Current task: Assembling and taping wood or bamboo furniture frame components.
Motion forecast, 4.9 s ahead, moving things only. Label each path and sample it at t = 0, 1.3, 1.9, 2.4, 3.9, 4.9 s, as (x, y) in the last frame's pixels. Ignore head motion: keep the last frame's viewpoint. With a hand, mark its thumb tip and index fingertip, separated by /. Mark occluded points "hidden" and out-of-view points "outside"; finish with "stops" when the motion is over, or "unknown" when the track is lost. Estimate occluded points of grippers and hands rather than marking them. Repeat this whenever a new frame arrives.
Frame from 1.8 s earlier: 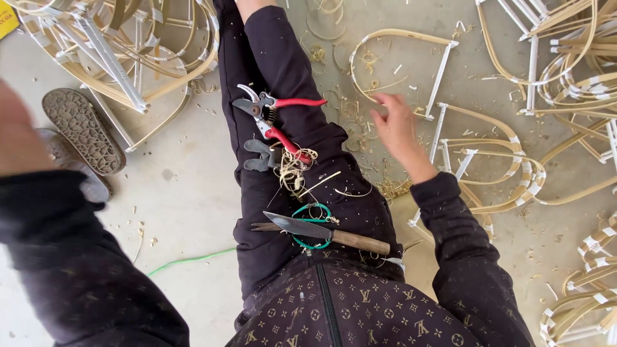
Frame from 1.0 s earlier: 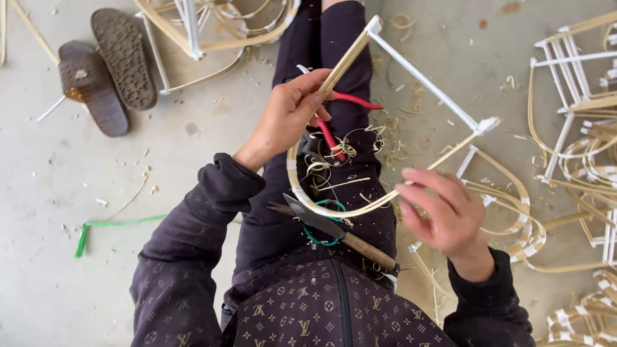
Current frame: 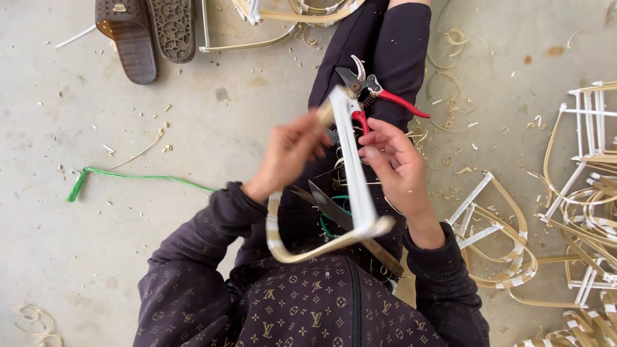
U-shaped bamboo frame with white crossbar: (328, 183) (293, 234) (313, 258) (300, 269) (287, 242) (290, 228)
red-handled pruning shears: (367, 96) (370, 91) (376, 174) (348, 149) (360, 147) (396, 153)
left hand: (319, 130)/(327, 117) (309, 157)/(324, 142) (342, 175)/(358, 166) (335, 192)/(350, 182) (315, 171)/(328, 154) (295, 159)/(314, 134)
right hand: (368, 151)/(371, 124) (365, 114)/(382, 62) (405, 172)/(406, 143) (349, 178)/(348, 122) (369, 169)/(366, 132) (378, 160)/(383, 157)

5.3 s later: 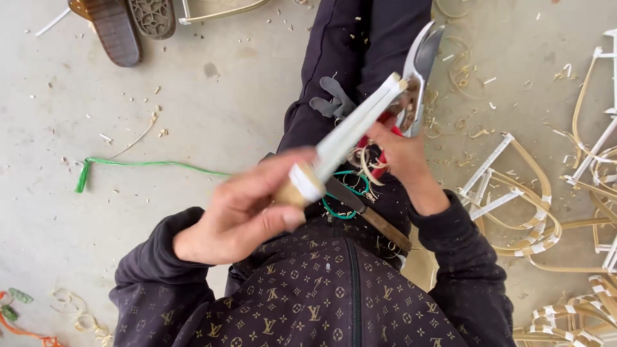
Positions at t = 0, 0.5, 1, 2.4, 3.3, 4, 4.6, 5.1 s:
U-shaped bamboo frame with white crossbar: (328, 154) (322, 220) (287, 171) (403, 162) (352, 245) (344, 250) (344, 250) (354, 256)
red-handled pruning shears: (410, 104) (415, 129) (400, 104) (354, 62) stops
wooden-handled knife: (364, 210) (364, 210) (364, 210) (357, 171) (379, 203) (372, 207) (366, 213) (333, 223)
left hand: (289, 198)/(293, 139) (351, 132)/(369, 112) (310, 113)/(322, 90) (320, 166)/(339, 160) (282, 204)/(299, 209) (276, 212)/(292, 216) (276, 215)/(278, 233) (285, 213)/(302, 219)
right hand: (365, 130)/(369, 109) (384, 145)/(393, 116) (388, 119)/(411, 68) (362, 160)/(354, 145) (385, 179)/(380, 170) (377, 186)/(375, 186) (365, 190)/(362, 179) (338, 210)/(332, 197)

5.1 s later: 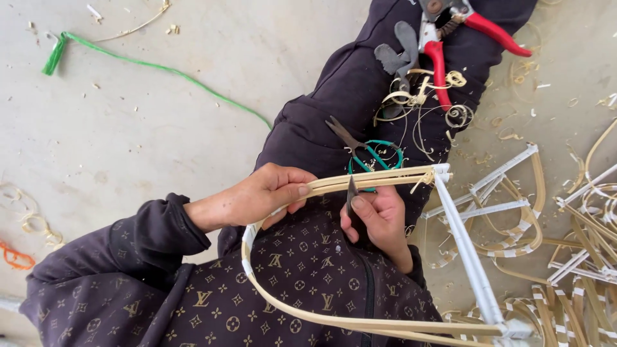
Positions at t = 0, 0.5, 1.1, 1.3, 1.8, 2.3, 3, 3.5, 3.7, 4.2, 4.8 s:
U-shaped bamboo frame with white crossbar: (371, 255) (366, 258) (321, 262) (345, 263) (347, 257) (351, 248) (380, 177) (382, 172) (381, 174) (392, 173) (388, 158)
wooden-handled knife: (354, 212) (356, 215) (379, 222) (359, 219) (372, 216) (387, 218) (386, 184) (398, 169) (403, 168) (417, 172) (413, 139)
left hand: (305, 188)/(320, 197) (301, 192)/(318, 196) (266, 202)/(281, 210) (284, 192)/(301, 199) (287, 193)/(304, 197) (291, 185)/(306, 184) (334, 127)/(333, 113) (319, 125)/(324, 109) (314, 128)/(322, 118) (317, 148)/(325, 151) (317, 147)/(324, 149)
right hand: (361, 198)/(357, 181) (362, 201)/(360, 178) (384, 197)/(377, 196) (363, 203)/(368, 180) (371, 201)/(363, 217) (395, 191)/(387, 169) (390, 140)/(391, 104) (407, 129)/(408, 92) (423, 118)/(421, 90) (426, 129)/(431, 104) (403, 137)/(417, 125)

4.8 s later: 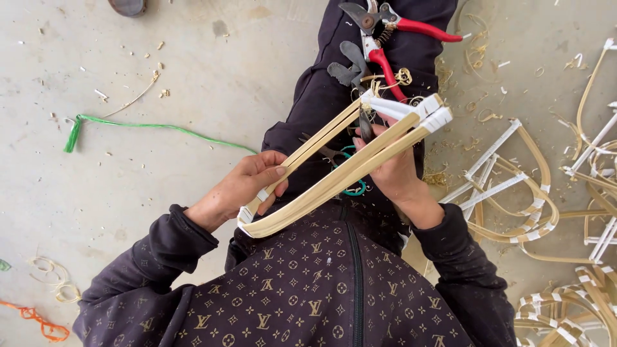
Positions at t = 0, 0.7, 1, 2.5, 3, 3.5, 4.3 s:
U-shaped bamboo frame with white crossbar: (349, 162) (295, 84) (332, 90) (355, 148) (350, 137) (389, 63) (490, 149)
wooden-handled knife: (369, 140) (462, 93) (409, 144) (413, 177) (410, 172) (360, 185) (360, 185)
left hand: (283, 168)/(292, 169) (315, 154)/(328, 156) (310, 142)/(325, 137) (287, 179)/(301, 176) (287, 176)/(302, 170) (300, 142)/(285, 93) (343, 186)/(361, 177)
right hand: (358, 141)/(366, 128) (437, 78)/(468, 43) (390, 114)/(435, 49) (385, 128)/(380, 119) (381, 115)/(369, 112) (370, 141)/(371, 98) (355, 137)/(382, 113)

